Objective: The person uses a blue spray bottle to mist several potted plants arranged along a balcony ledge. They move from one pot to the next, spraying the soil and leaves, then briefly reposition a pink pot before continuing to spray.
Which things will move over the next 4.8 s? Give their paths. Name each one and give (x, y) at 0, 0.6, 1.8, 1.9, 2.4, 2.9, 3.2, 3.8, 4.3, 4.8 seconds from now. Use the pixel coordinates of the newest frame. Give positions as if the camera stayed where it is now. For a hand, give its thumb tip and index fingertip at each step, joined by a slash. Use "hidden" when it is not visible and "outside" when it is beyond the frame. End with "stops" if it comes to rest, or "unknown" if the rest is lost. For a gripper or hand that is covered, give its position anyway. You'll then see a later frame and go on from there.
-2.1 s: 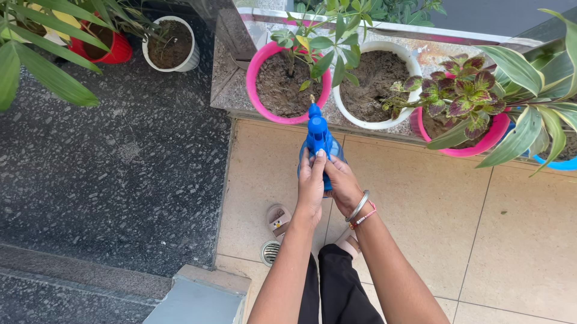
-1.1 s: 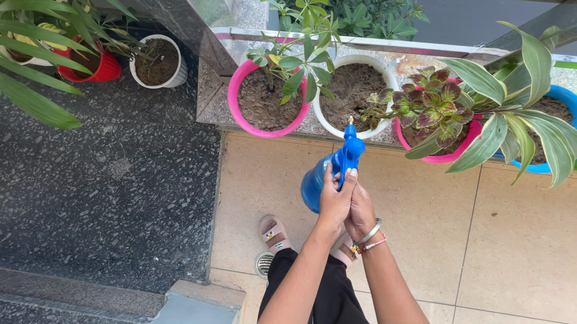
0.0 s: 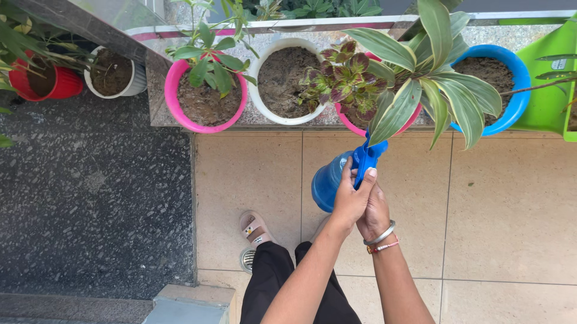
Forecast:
blue pump spray bottle: (348, 175) (363, 172) (250, 199) (237, 199) (224, 189) (270, 189) (263, 194) (200, 176) (184, 163) (196, 149)
left hand: (374, 169)/(351, 156) (386, 174)/(364, 159) (250, 174)/(244, 165) (230, 174)/(230, 162) (214, 163)/(221, 143) (285, 162)/(285, 142) (270, 162)/(267, 143) (190, 153)/(201, 139) (174, 135)/(184, 135) (187, 115)/(189, 123)
right hand: (368, 175)/(354, 174) (382, 175)/(368, 175) (255, 171)/(241, 182) (237, 173)/(226, 183) (220, 169)/(213, 170) (282, 169)/(267, 171) (260, 173)/(249, 169) (194, 159)/(193, 167) (180, 141)/(178, 158) (191, 121)/(189, 140)

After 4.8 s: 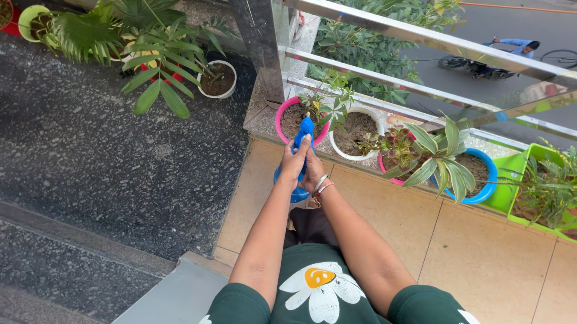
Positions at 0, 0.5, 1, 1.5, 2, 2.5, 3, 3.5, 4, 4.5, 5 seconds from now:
blue pump spray bottle: (298, 160) (305, 152) (303, 149) (298, 151) (298, 146) (309, 144) (313, 130) (310, 133) (308, 133) (298, 147) (288, 158)
left hand: (307, 140)/(294, 142) (313, 132)/(298, 133) (314, 126)/(297, 126) (306, 127)/(293, 128) (307, 123)/(295, 126) (321, 124)/(302, 106) (312, 114)/(301, 100) (318, 77)/(313, 58) (313, 110)/(309, 95) (305, 112)/(304, 100) (299, 140)/(293, 141)
right hand: (308, 144)/(294, 153) (313, 135)/(300, 144) (310, 132)/(298, 138) (303, 132)/(293, 137) (308, 125)/(295, 134) (307, 135)/(298, 139) (305, 133)/(299, 134) (305, 133)/(298, 138) (305, 131)/(296, 137) (303, 134)/(294, 146) (302, 142)/(292, 145)

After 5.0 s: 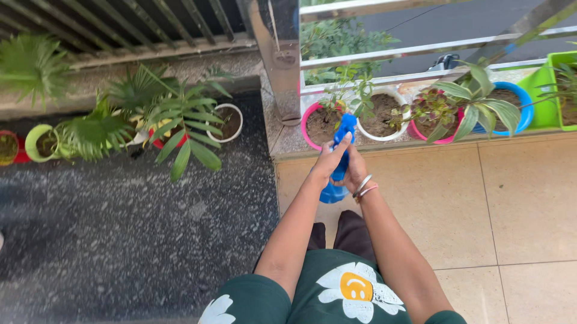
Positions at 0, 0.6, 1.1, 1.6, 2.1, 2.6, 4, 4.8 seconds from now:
blue pump spray bottle: (339, 160) (338, 162) (338, 162) (339, 162) (341, 167) (352, 160) (397, 154) (374, 160)
left hand: (347, 138)/(332, 143) (356, 145)/(334, 142) (358, 145)/(335, 142) (355, 144)/(337, 140) (357, 148)/(339, 145) (370, 142)/(347, 141) (414, 133)/(383, 136) (382, 137)/(359, 142)
right hand: (349, 138)/(336, 146) (355, 142)/(338, 153) (357, 143)/(338, 151) (354, 143)/(337, 150) (352, 148)/(338, 154) (370, 141)/(350, 150) (408, 132)/(391, 144) (382, 137)/(367, 151)

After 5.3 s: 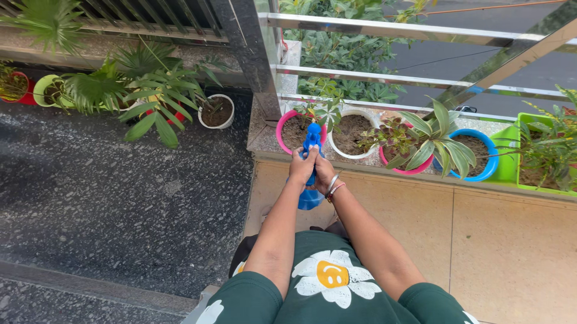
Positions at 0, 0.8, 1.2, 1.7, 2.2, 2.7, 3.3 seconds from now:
blue pump spray bottle: (311, 167) (296, 162) (298, 164) (314, 161) (337, 159) (361, 166) (386, 174)
left hand: (318, 147)/(304, 148) (301, 142)/(291, 143) (303, 142)/(294, 145) (322, 141)/(311, 142) (348, 140)/(332, 141) (375, 147)/(357, 148) (404, 155)/(383, 152)
right hand: (313, 147)/(305, 157) (297, 143)/(290, 152) (300, 143)/(291, 152) (321, 141)/(308, 149) (350, 138)/(333, 147) (376, 147)/(359, 154) (400, 155)/(385, 162)

